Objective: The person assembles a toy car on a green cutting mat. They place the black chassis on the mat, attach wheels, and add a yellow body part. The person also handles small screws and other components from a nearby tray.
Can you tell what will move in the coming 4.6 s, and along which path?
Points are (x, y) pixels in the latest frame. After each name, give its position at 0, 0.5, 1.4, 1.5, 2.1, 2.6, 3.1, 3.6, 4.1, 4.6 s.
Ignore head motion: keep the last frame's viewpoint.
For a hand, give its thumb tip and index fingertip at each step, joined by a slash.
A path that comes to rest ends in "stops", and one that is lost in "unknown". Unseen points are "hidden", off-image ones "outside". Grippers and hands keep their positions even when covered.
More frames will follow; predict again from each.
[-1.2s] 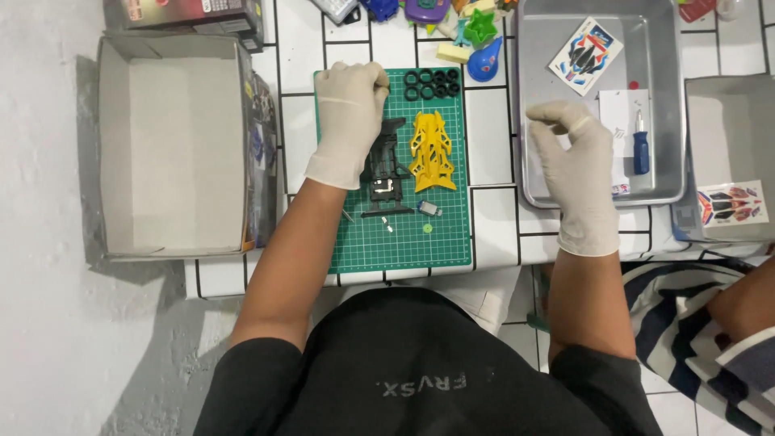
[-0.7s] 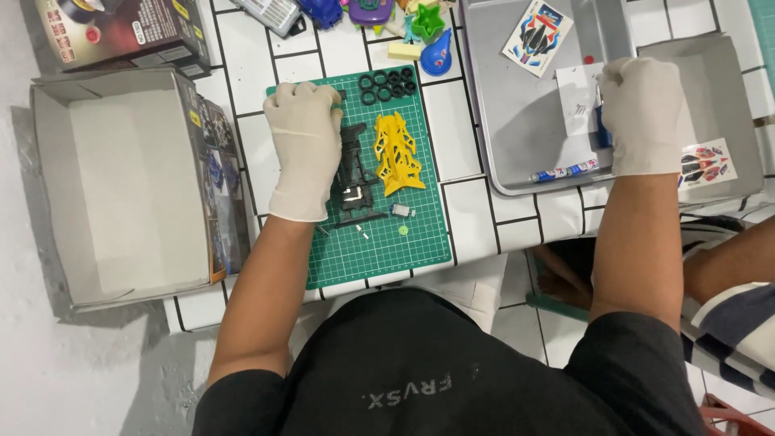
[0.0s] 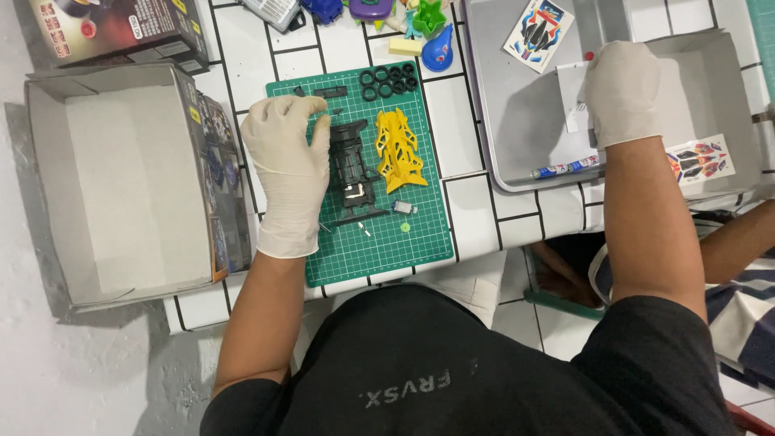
small metal screw: hidden hidden (333, 148) (303, 172) (301, 187) hidden hidden hidden hidden hidden
left hand: (321, 114)/(325, 108) (317, 139)/(320, 135) (288, 205)/(270, 177) (288, 207)/(268, 177) (283, 211)/(263, 177) (279, 212)/(263, 181) (283, 207)/(269, 180) stops
right hand: (600, 66)/(598, 78) (598, 59)/(600, 75) (343, 153)/(332, 144) (315, 173)/(302, 168) (316, 187)/(314, 190) (447, 74)/(431, 62) (592, 72)/(581, 67) (585, 63)/(575, 76) (636, 53)/(618, 50) (613, 71)/(624, 69)

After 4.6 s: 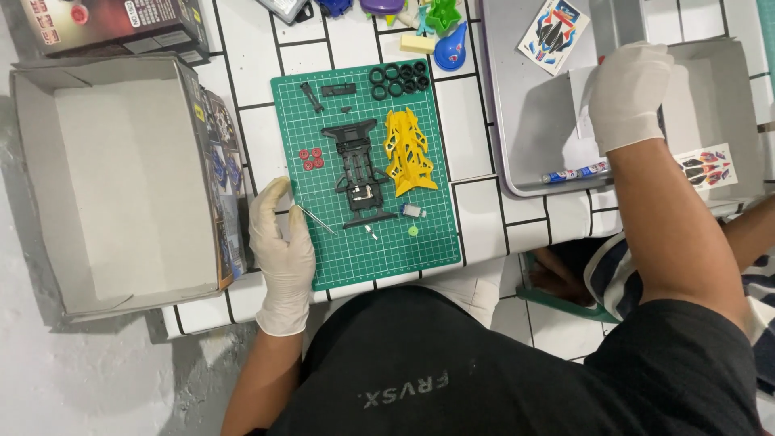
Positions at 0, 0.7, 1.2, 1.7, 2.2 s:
small metal screw: hidden hidden hidden (552, 90) (327, 185)
right hand: (625, 74)/(636, 72) (622, 69)/(634, 68) (621, 63)/(638, 65) (551, 92)/(559, 85) (336, 186)/(334, 183)

